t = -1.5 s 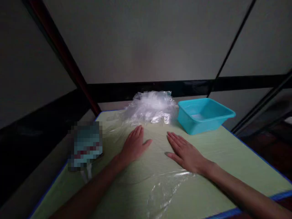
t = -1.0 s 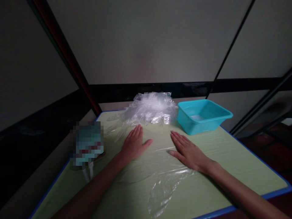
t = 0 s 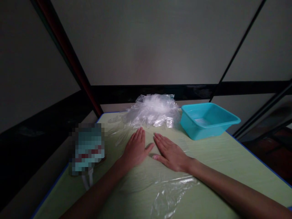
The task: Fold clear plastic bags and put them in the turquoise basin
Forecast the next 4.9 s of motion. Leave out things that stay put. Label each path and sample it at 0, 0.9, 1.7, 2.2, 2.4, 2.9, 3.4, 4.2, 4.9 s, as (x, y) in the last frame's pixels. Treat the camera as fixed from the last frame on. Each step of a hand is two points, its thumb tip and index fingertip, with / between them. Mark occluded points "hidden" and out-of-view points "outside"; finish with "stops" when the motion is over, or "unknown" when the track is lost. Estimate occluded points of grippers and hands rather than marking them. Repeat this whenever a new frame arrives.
left hand: (152, 144)/(144, 131) (153, 144)/(144, 131) (152, 144)/(145, 132) (150, 142)/(145, 132) (149, 141)/(144, 132) (146, 139)/(144, 131) (146, 138)/(142, 130) (147, 139)/(142, 130) (145, 135)/(141, 125)
right hand: (153, 159)/(154, 138) (165, 157)/(163, 137) (153, 163)/(151, 140) (155, 163)/(153, 141) unknown

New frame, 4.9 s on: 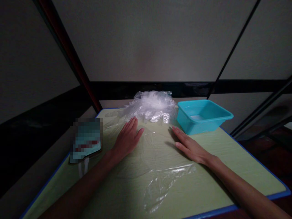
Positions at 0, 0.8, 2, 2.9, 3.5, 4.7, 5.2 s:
left hand: (141, 129)/(137, 120) (145, 151)/(142, 136) (139, 153)/(135, 135) (141, 148)/(136, 133) (139, 147)/(136, 133) (138, 146)/(130, 131) (137, 145)/(129, 131)
right hand: (174, 145)/(171, 128) (170, 154)/(168, 133) (169, 152)/(168, 133) (170, 147)/(169, 130) stops

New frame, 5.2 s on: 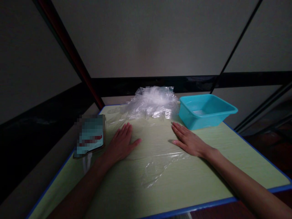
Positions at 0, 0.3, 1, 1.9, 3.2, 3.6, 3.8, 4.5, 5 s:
left hand: (139, 140)/(131, 127) (138, 138)/(130, 125) (163, 166)/(157, 141) (162, 178)/(158, 145) (140, 192)/(149, 191) (146, 185)/(150, 191) (145, 184)/(150, 189) (147, 173)/(150, 180) (147, 148)/(147, 148)
right hand: (172, 143)/(171, 126) (174, 139)/(172, 124) (164, 151)/(161, 133) (168, 153)/(165, 133) (182, 138)/(175, 136) (179, 139)/(174, 138) stops

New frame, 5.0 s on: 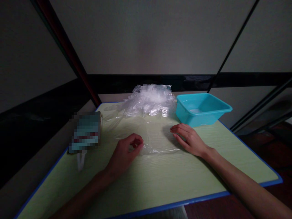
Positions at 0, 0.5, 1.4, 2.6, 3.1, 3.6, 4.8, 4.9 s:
left hand: (142, 145)/(143, 145) (142, 138)/(143, 135) (152, 171)/(155, 146) (150, 167)/(152, 141) stops
right hand: (175, 136)/(170, 135) (174, 137)/(169, 135) (164, 177)/(153, 143) (157, 185)/(148, 148) unknown

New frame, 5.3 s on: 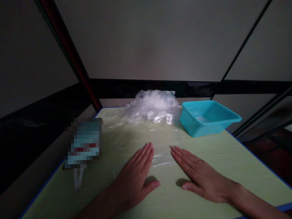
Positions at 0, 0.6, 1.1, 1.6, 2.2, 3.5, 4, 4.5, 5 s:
clear plastic bag: (155, 148) (154, 148) (153, 148) (152, 149) (152, 148) (152, 151) (151, 156) stops

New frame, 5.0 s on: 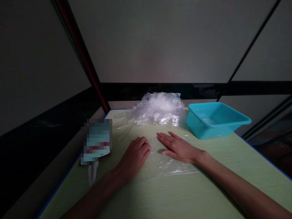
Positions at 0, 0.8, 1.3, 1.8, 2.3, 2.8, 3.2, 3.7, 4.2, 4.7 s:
left hand: (149, 150)/(150, 155) (159, 167)/(158, 145) (158, 168)/(157, 146) (155, 164)/(152, 142) (147, 152)/(148, 137) (142, 147)/(146, 134) (145, 149)/(148, 138) (188, 212)/(193, 178) (196, 214)/(202, 183) outside/(210, 182)

